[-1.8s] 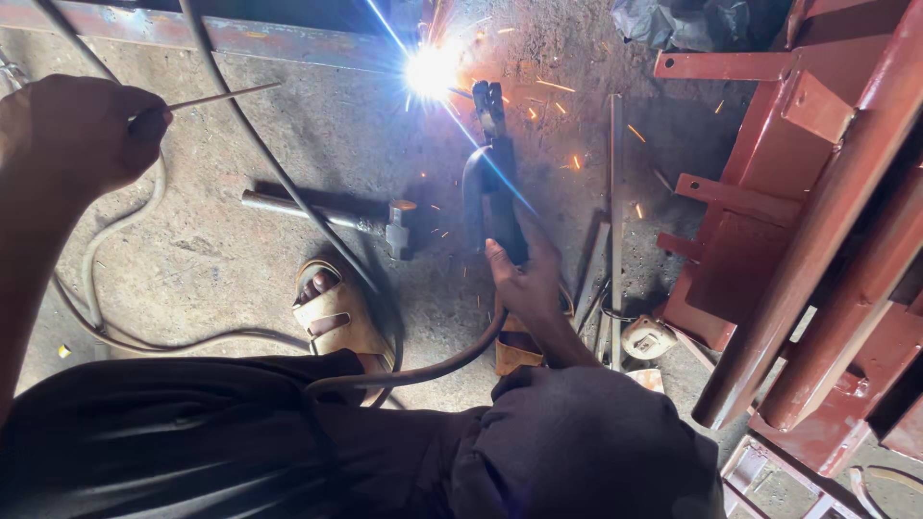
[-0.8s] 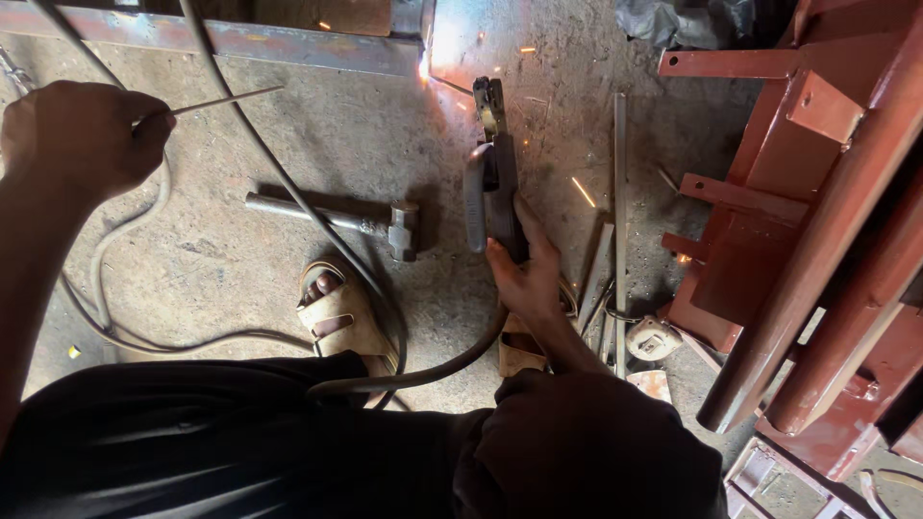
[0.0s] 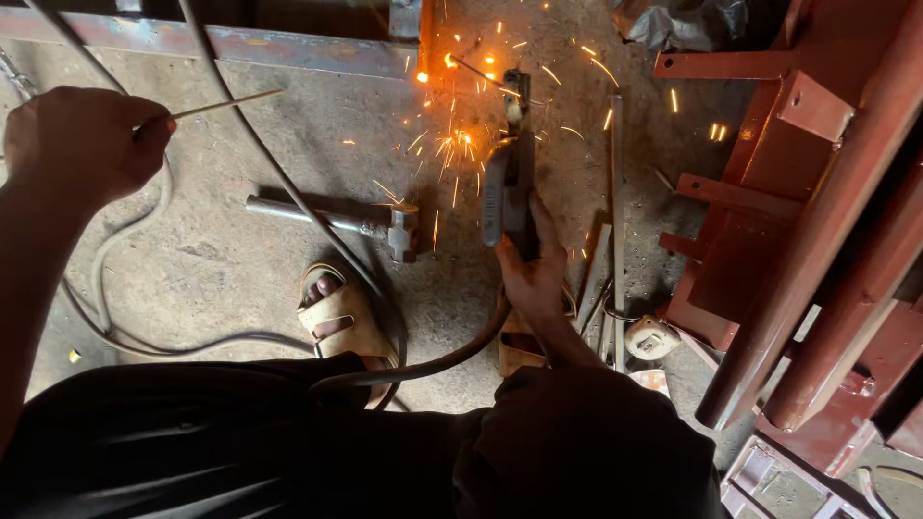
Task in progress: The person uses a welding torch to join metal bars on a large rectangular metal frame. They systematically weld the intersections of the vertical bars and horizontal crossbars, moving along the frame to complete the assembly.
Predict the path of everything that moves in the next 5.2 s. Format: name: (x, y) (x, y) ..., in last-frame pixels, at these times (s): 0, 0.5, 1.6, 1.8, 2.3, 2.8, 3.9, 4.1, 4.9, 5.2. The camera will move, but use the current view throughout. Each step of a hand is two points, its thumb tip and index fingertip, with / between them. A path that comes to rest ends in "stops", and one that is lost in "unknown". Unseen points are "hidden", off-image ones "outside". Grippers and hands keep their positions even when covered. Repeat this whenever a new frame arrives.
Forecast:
black welding electrode holder with cable: (511, 176) (494, 178) (498, 174) (495, 174) (493, 174) (501, 182) (490, 174) stops
right hand: (499, 238)/(525, 198) (494, 242)/(515, 194) (493, 237)/(515, 193) (489, 235)/(513, 191) (492, 239)/(508, 191) (495, 240)/(520, 198) (486, 230)/(507, 187) (488, 231)/(507, 195) (487, 236)/(509, 192) (485, 231)/(504, 188)

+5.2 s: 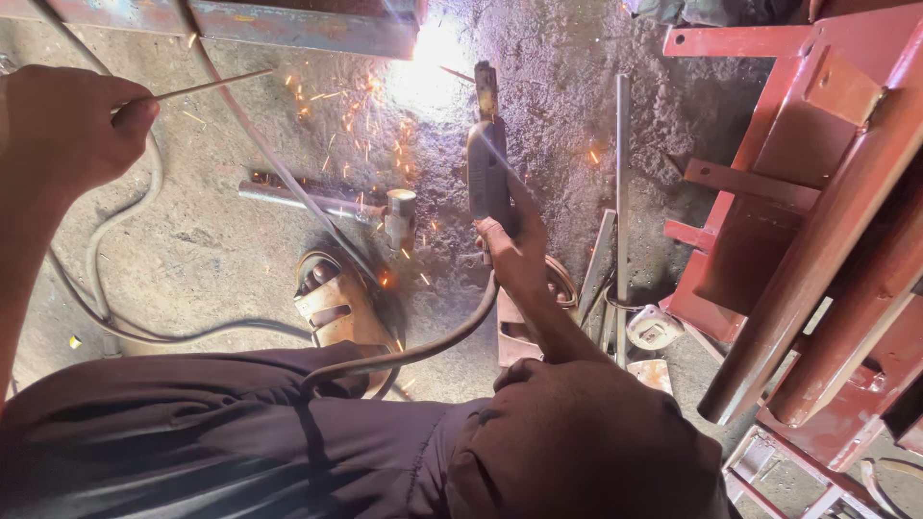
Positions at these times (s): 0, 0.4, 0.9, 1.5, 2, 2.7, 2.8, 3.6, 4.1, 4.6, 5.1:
black welding electrode holder with cable: (487, 159) (487, 160) (492, 156) (486, 159) (511, 151) (485, 156) stops
right hand: (484, 220)/(504, 175) (483, 223)/(501, 178) (488, 222)/(511, 178) (484, 218)/(500, 179) (496, 215)/(524, 169) (480, 216)/(503, 170) (480, 215)/(499, 174) (482, 216)/(506, 173) (478, 214)/(504, 168) (478, 219)/(497, 176) (480, 221)/(502, 171)

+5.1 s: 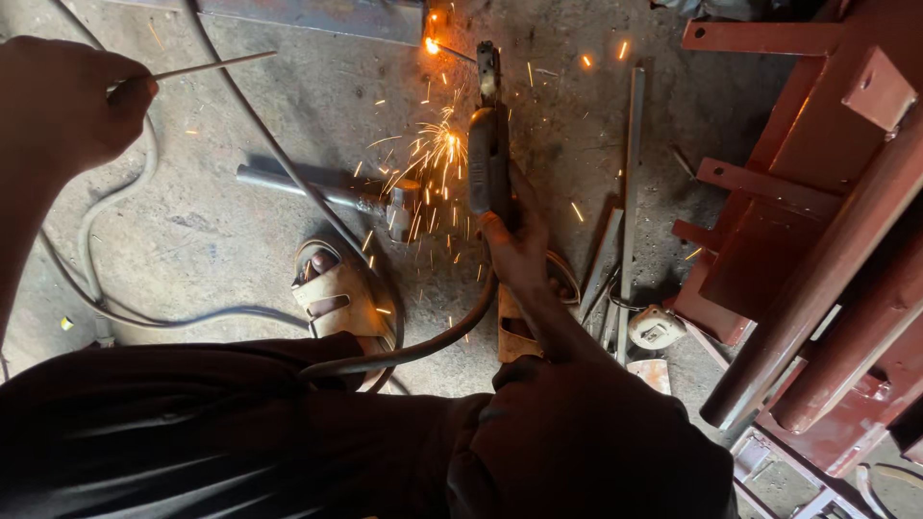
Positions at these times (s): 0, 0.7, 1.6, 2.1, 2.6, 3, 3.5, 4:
black welding electrode holder with cable: (489, 144) (483, 145) (533, 149) (543, 169) (484, 220) outside hidden hidden
long thin welding rod: (183, 71) (177, 75) (180, 61) (194, 39) (131, 192) outside hidden outside
left hand: (145, 84)/(133, 82) (143, 85)/(134, 79) (149, 79)/(143, 76) (174, 60)/(183, 67) (111, 214)/(124, 221) outside unknown
right hand: (484, 214)/(509, 163) (481, 211)/(504, 165) (511, 203)/(546, 163) (518, 210)/(507, 218) (456, 297)/(461, 289) outside unknown

